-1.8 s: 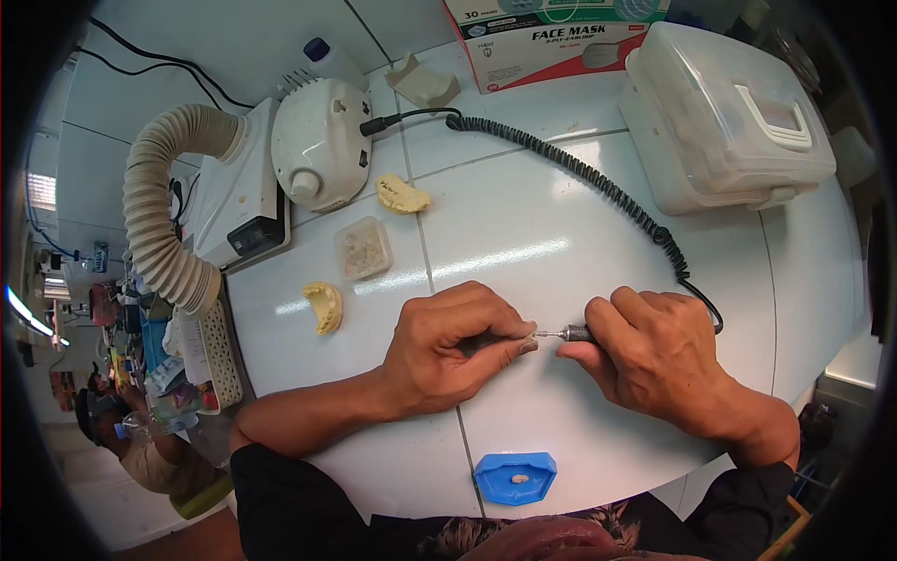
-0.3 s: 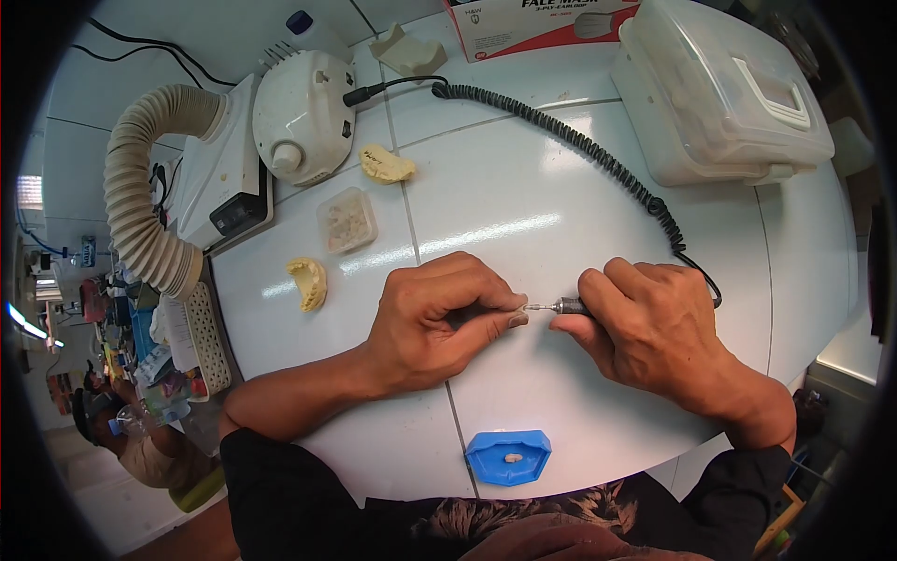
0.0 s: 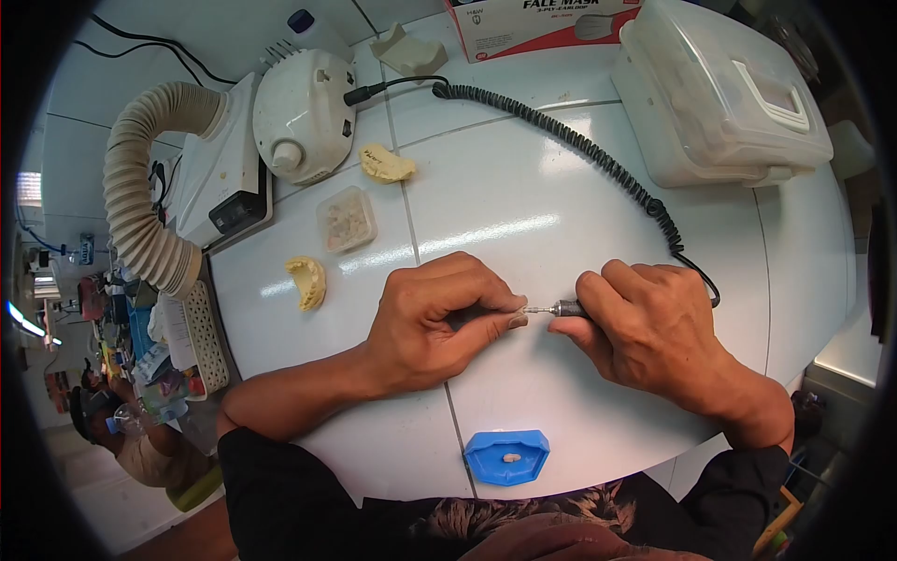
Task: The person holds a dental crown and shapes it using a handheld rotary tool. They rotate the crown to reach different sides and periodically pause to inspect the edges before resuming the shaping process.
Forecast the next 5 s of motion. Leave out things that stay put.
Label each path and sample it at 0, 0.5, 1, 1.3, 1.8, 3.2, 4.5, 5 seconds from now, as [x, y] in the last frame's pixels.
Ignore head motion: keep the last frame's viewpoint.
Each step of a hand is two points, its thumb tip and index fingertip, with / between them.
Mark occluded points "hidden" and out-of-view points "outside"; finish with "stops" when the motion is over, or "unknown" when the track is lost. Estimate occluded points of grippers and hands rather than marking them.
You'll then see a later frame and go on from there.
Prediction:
corded rotary handpiece: [569, 309] [570, 305] [568, 306] [567, 307] [570, 306] [577, 299] [599, 268] [600, 268]
small tooth-colored dental crown: [521, 311] [521, 309] [521, 310] [520, 310] [520, 310] [520, 290] hidden hidden
left hand: [509, 322]/[514, 305] [509, 324]/[511, 306] [512, 321]/[513, 307] [512, 322]/[513, 308] [510, 324]/[513, 308] [509, 300]/[514, 289] [464, 267]/[491, 261] [484, 272]/[501, 270]
right hand: [552, 328]/[608, 314] [554, 324]/[607, 312] [552, 323]/[607, 313] [553, 326]/[608, 315] [553, 325]/[608, 314] [563, 323]/[607, 303] [583, 287]/[627, 272] [584, 287]/[628, 274]

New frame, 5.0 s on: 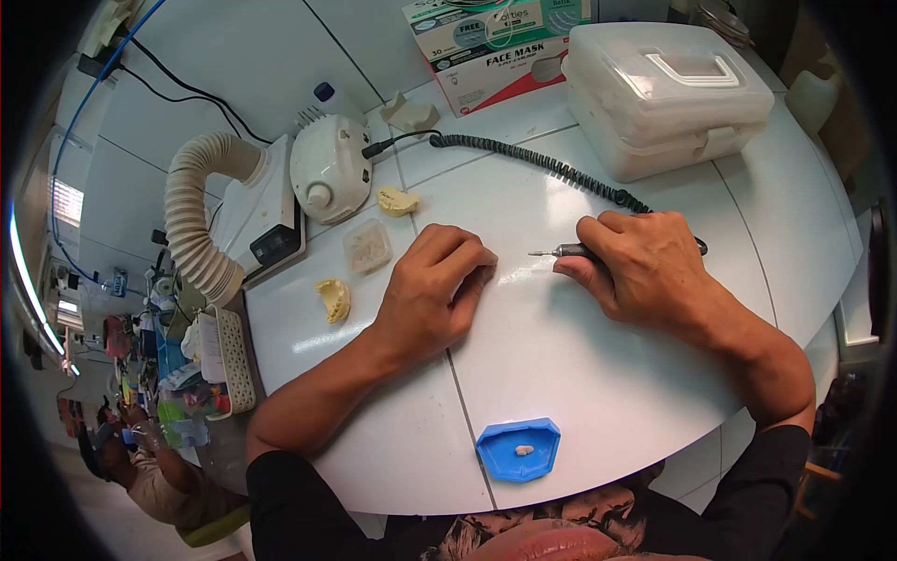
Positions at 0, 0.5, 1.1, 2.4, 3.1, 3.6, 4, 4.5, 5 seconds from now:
corded rotary handpiece: [573, 251] [564, 279] [563, 280] [557, 294] stops
small tooth-colored dental crown: hidden [493, 269] [503, 284] [512, 300] stops
left hand: [478, 269]/[489, 260] [486, 278]/[477, 267] [500, 294]/[504, 279] [503, 311]/[508, 293] [506, 316]/[505, 299] stops
right hand: [561, 267]/[601, 254] [547, 298]/[594, 278] [549, 302]/[594, 283] [545, 312]/[588, 294] stops

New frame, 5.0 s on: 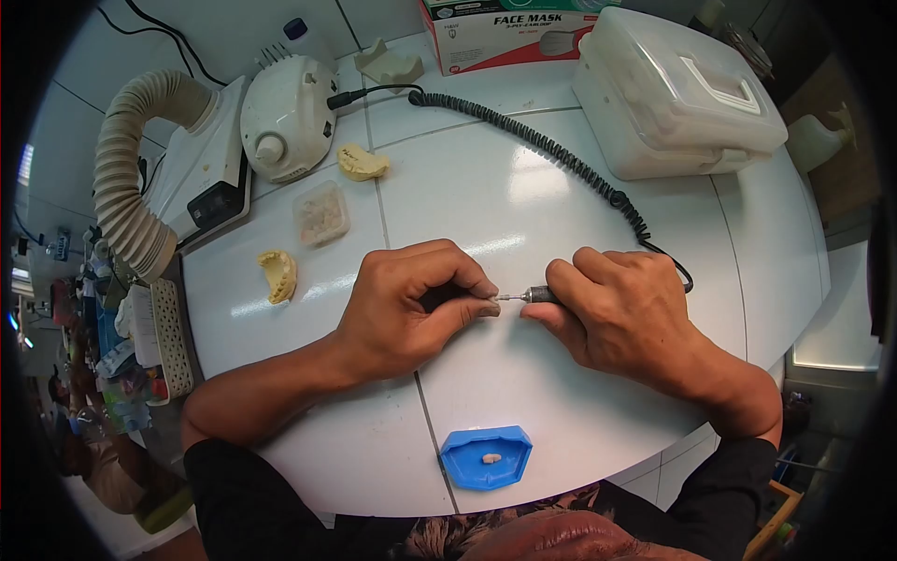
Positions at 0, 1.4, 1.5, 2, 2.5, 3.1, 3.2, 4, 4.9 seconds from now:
corded rotary handpiece: [541, 295] [540, 297] [541, 298] [542, 296] [541, 296] [547, 288] [552, 284] [558, 264] [605, 202]
left hand: [477, 308]/[479, 298] [482, 309]/[482, 296] [482, 310]/[482, 297] [479, 308]/[481, 298] [480, 308]/[482, 299] [484, 307]/[484, 292] [482, 303]/[486, 285] [500, 319]/[509, 305] [573, 309]/[592, 295]
right hand: [528, 312]/[576, 298] [528, 315]/[576, 301] [529, 315]/[576, 301] [530, 312]/[578, 299] [530, 315]/[575, 299] [536, 307]/[581, 294] [540, 302]/[585, 292] [546, 284]/[590, 276] [607, 202]/[621, 242]

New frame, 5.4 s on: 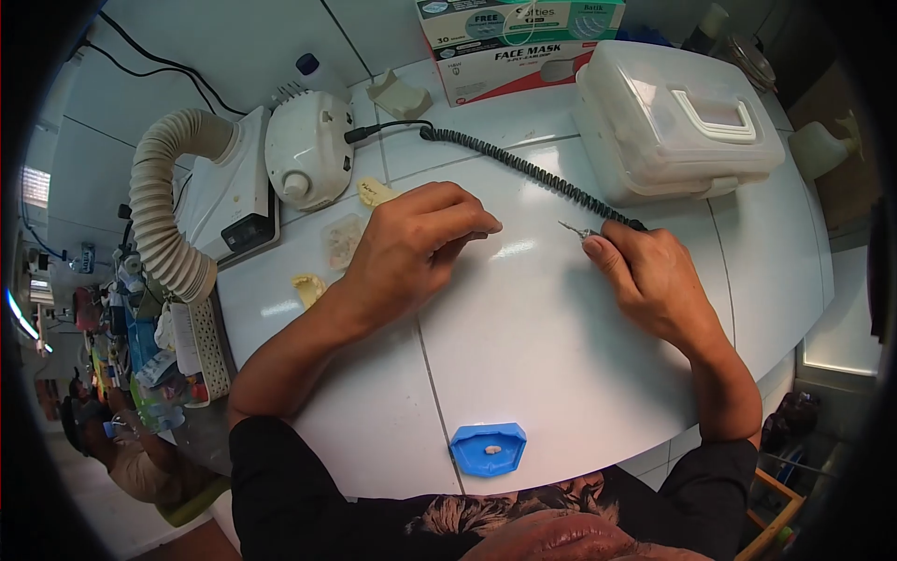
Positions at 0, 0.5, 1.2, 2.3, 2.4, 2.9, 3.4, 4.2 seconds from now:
corded rotary handpiece: [591, 236] [589, 241] [564, 272] stops
left hand: [468, 236]/[491, 228] [471, 257]/[490, 245] [500, 263]/[504, 251] [505, 277]/[503, 258] stops
right hand: [588, 240]/[613, 268] [581, 247]/[616, 268] [548, 285]/[590, 286] stops

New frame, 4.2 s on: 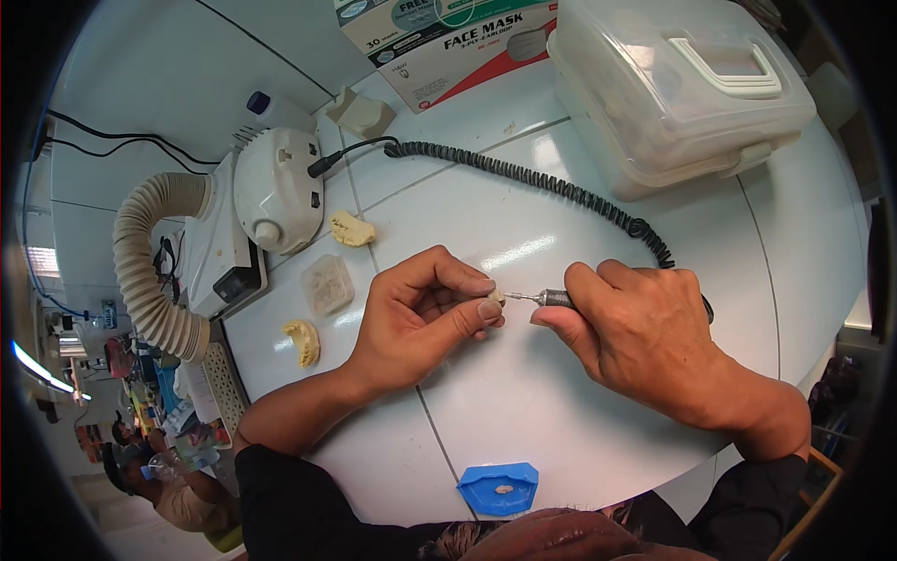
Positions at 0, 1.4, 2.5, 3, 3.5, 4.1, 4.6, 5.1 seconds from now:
small tooth-colored dental crown: [496, 297] [500, 306] [499, 313] stops
left hand: [488, 311]/[482, 294] [493, 312]/[490, 302] [489, 316]/[492, 307] stops

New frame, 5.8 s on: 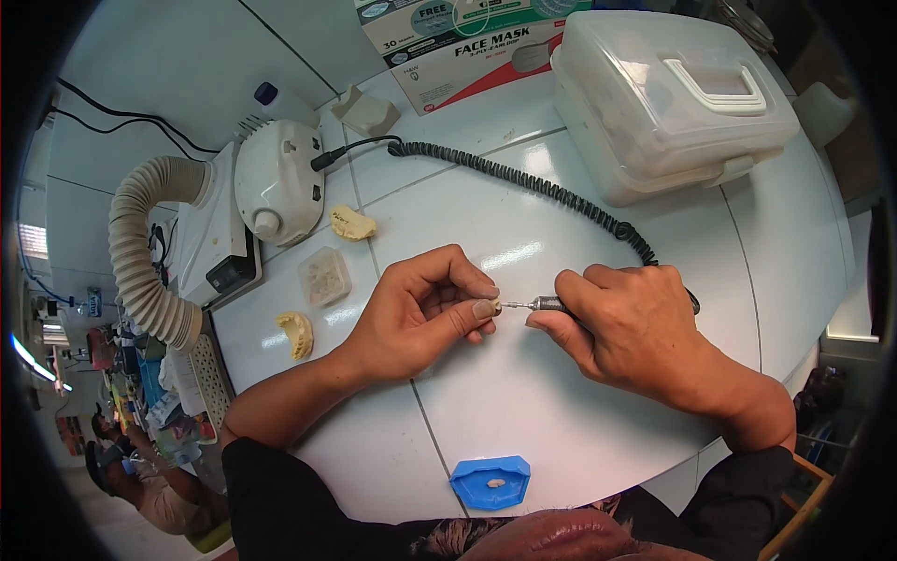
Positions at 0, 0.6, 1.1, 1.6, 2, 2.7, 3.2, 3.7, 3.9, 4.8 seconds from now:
corded rotary handpiece: [549, 303] [546, 307] [555, 302] [555, 302] [557, 301] [559, 297] [559, 295] [559, 297] [565, 288] [563, 290]
left hand: [487, 307]/[490, 299] [491, 312]/[488, 305] [486, 301]/[482, 282] [487, 308]/[482, 289] [490, 319]/[511, 281] [490, 325]/[517, 266] [491, 330]/[519, 288] [492, 330]/[518, 269] [489, 337]/[519, 276] [487, 317]/[487, 283]
right hand: [535, 323]/[586, 312] [535, 324]/[583, 314] [542, 321]/[590, 311] [541, 321]/[587, 309] [542, 320]/[587, 306] [545, 317]/[589, 305] [544, 314]/[590, 303] [542, 316]/[583, 294] [547, 308]/[587, 286] [542, 308]/[586, 290]

